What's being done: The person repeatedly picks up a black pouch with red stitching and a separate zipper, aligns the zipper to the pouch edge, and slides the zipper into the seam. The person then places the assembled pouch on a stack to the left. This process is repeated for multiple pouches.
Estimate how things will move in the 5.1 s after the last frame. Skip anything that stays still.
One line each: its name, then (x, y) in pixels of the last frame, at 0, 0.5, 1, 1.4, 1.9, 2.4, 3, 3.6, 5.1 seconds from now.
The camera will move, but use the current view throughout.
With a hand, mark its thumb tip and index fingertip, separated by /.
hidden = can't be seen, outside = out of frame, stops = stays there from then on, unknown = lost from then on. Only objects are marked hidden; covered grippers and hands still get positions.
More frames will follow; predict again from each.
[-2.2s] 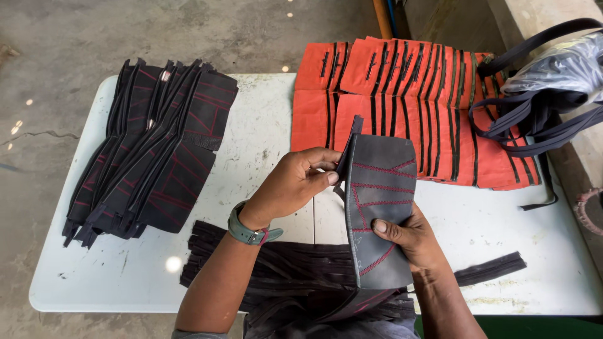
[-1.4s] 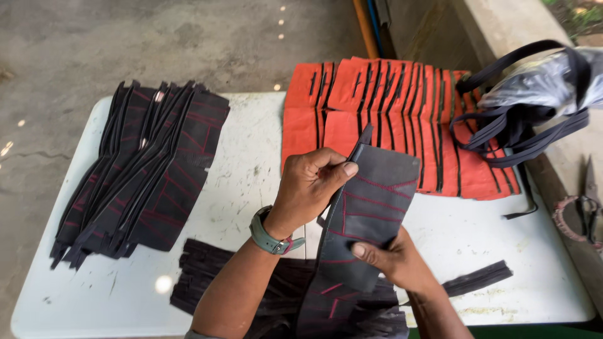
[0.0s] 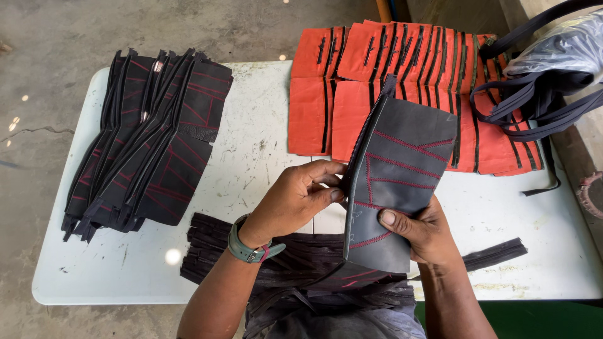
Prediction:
black pouch panel with red stitching: (391, 200) (395, 191) (398, 190) (399, 187) (402, 184) (381, 183) (378, 182) (380, 185) (322, 213)
left hand: (340, 192)/(354, 173) (341, 206)/(351, 183) (341, 217)/(352, 189) (343, 223)/(353, 203) (352, 208)/(344, 215) (337, 215)/(350, 200) (341, 211)/(346, 203) (335, 218)/(345, 207) (291, 137)/(295, 140)
right hand: (386, 211)/(386, 181) (386, 199)/(390, 173) (394, 195)/(396, 168) (390, 193)/(397, 165) (390, 194)/(393, 166) (377, 207)/(380, 193) (378, 208)/(378, 190) (376, 203)/(379, 185) (319, 251)/(321, 228)

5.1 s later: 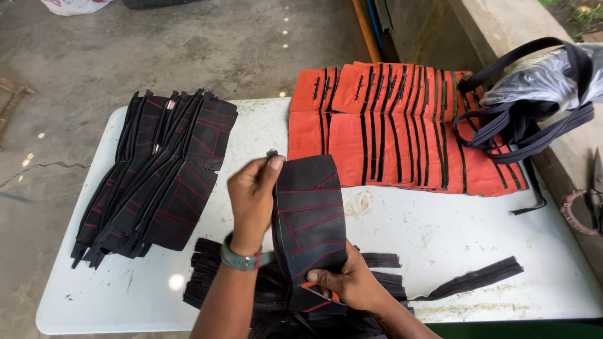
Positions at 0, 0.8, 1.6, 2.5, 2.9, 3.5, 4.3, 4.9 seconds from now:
black pouch panel with red stitching: (312, 235) (347, 210) (339, 225) (342, 225) (336, 216) (338, 212) (335, 212) (336, 204)
left hand: (280, 164)/(285, 166) (322, 219)/(325, 231) (317, 229)/(327, 217) (312, 215)/(321, 219) (323, 202)/(321, 211) (311, 231)/(318, 217) (306, 256)/(312, 237) (304, 290)/(306, 268)
right hand: (311, 273)/(313, 250) (334, 240)/(341, 218) (337, 244)/(331, 240) (340, 240)/(339, 216) (339, 245)/(338, 229) (340, 247)/(337, 230) (333, 245)/(333, 228) (333, 236)/(338, 217)

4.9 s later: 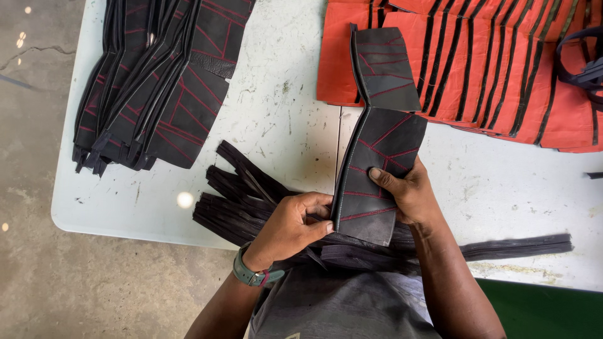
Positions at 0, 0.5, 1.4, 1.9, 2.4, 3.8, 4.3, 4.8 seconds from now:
black pouch panel with red stitching: (384, 130) (387, 126) (391, 129) (390, 138) (377, 155) (365, 206) (206, 17) (195, 82)
bundle of black zippers: (273, 215) (273, 215) (273, 215) (273, 215) (273, 215) (273, 215) (273, 215) (332, 206)
left hand: (330, 226)/(334, 201) (337, 237)/(332, 209) (350, 204)/(332, 220) (360, 173)/(339, 191) (373, 118)/(352, 139) (354, 209)/(329, 200) (180, 11)/outside (318, 239)/(328, 202)
right hand: (373, 170)/(382, 146) (372, 168)/(382, 141) (379, 171)/(382, 151) (376, 184)/(377, 164) (362, 207)/(366, 182) (459, 216)/(498, 214) (547, 183)/(572, 174) (396, 253)/(399, 209)

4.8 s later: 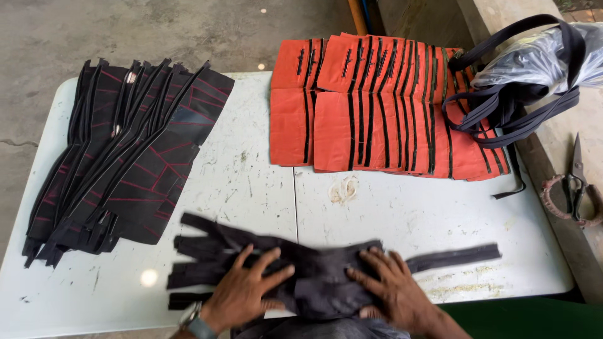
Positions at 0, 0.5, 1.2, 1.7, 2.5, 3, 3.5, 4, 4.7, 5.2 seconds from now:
bundle of black zippers: (292, 273) (285, 244) (289, 219) (289, 219) (272, 220) (289, 229) stops
black zipper strip: (450, 257) (450, 257) (450, 257) (450, 257) (555, 313) (345, 280) (301, 227) (340, 193) (335, 207) (340, 203)
left hand: (282, 311)/(288, 270) (278, 278)/(284, 234) (310, 226)/(301, 214) (298, 235)/(293, 216) (362, 231)/(361, 225) (301, 224)/(300, 217) (246, 121)/(231, 128) (332, 194)/(321, 151) (333, 195)/(333, 186) (334, 198)/(332, 192)
right hand: (357, 311)/(351, 265) (382, 275)/(384, 260) (372, 235)/(370, 226) (319, 216)/(316, 205) outside (333, 232)/(332, 209) (365, 272)/(355, 229) (358, 199)/(360, 190) (352, 195)/(370, 172) (354, 195)/(361, 169)

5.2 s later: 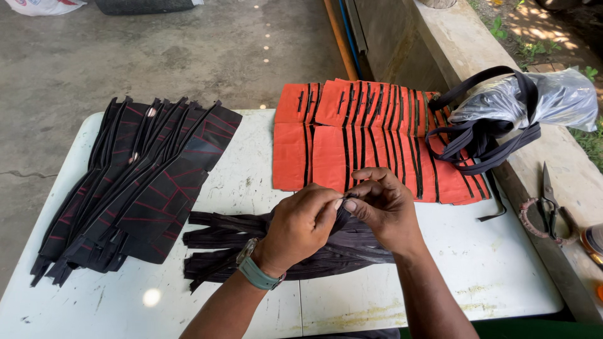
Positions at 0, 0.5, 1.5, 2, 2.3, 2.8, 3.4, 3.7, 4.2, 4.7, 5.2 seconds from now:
black pouch panel with orange lining: hidden hidden hidden hidden hidden hidden hidden (332, 125) (336, 129) (332, 159) (356, 219)
black zipper strip: (341, 212) (332, 148) (337, 176) (339, 188) (291, 191) (293, 187) (299, 215) (318, 124) (330, 199) (300, 235) (253, 292)
left hand: (337, 202)/(335, 196) (17, 158)/(15, 158) (124, 55)/(124, 51) (185, 219)/(192, 213) (244, 220)/(239, 210) (337, 206)/(334, 208) (307, 162)/(309, 155) (348, 154)/(332, 144) (327, 143)/(323, 146) (321, 167)/(318, 164) (275, 238)/(280, 228)
right hand: (354, 205)/(359, 181) (564, 163)/(578, 158) unknown

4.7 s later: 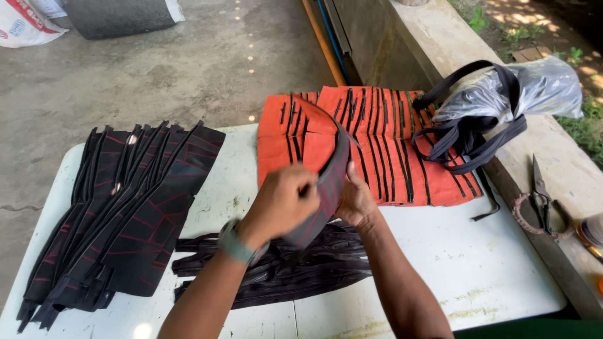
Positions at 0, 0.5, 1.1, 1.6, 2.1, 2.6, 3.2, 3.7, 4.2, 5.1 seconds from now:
black pouch panel with orange lining: (325, 174) (352, 239) (352, 271) (345, 281) (349, 280) (347, 279) (328, 264) (357, 260) (351, 260) (356, 240)
black zipper strip: (298, 256) (249, 326) (274, 226) (307, 234) (316, 257) (314, 258) (304, 230) (315, 218) (311, 223) (317, 227)
left hand: (311, 189)/(308, 186) (270, 265)/(274, 254) (276, 204)/(268, 180) (305, 211)/(307, 207) (307, 240)/(315, 209) (307, 240)/(316, 212) (317, 198)/(314, 203) (311, 213)/(321, 194) (311, 220)/(315, 195) (310, 249)/(322, 227)
right hand: (351, 164)/(327, 163) (446, 220)/(410, 179) (366, 252)/(361, 230) (348, 253)/(348, 226) (351, 252)/(353, 221) (348, 250)/(350, 222) (336, 268)/(334, 234) (353, 250)/(353, 214) (347, 245)/(344, 218) (356, 226)/(357, 206)

